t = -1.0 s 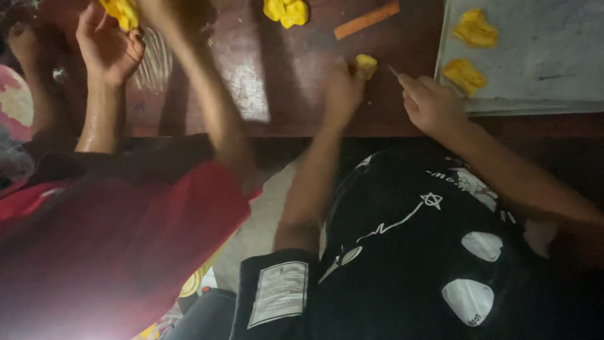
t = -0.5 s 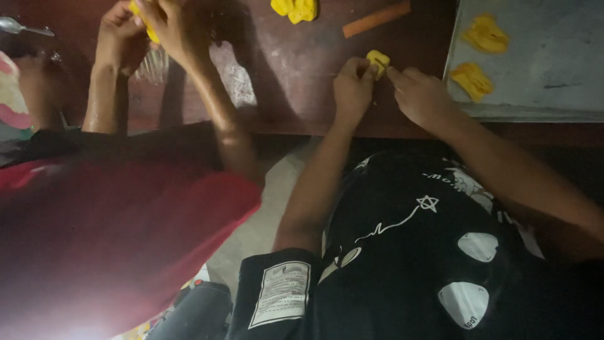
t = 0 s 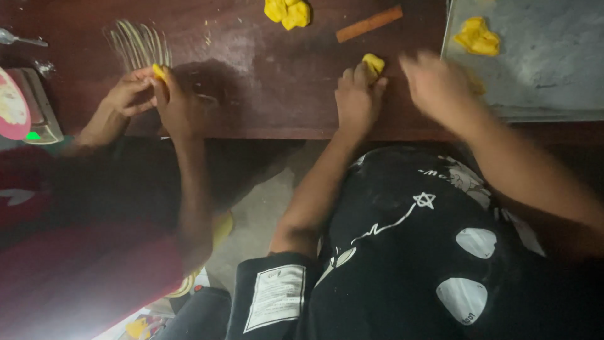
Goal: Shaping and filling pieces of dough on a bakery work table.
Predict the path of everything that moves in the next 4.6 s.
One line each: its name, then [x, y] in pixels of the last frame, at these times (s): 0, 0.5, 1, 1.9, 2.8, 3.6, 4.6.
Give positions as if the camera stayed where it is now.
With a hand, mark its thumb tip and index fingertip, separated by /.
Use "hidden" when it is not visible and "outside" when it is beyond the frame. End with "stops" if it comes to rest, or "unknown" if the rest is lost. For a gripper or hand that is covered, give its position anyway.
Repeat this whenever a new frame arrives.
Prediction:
yellow dough piece: [373, 65] [389, 78] [603, 37] outside stops
yellow utility knife: [422, 53] [441, 37] stops
yellow dough piece: [296, 15] [296, 15] [296, 15] [296, 15] [379, 81] [372, 81] [416, 82]
left hand: [377, 78]/[364, 63] [369, 72]/[376, 67] [468, 58]/[469, 30] [345, 43]/[334, 27] [359, 71]/[368, 66] [358, 80]/[364, 72] [419, 105]/[415, 72]
right hand: [409, 78]/[403, 62] [391, 86]/[391, 62] [524, 71]/[519, 57] [573, 22]/outside [380, 76]/[376, 64] [395, 1]/outside [426, 94]/[433, 81]

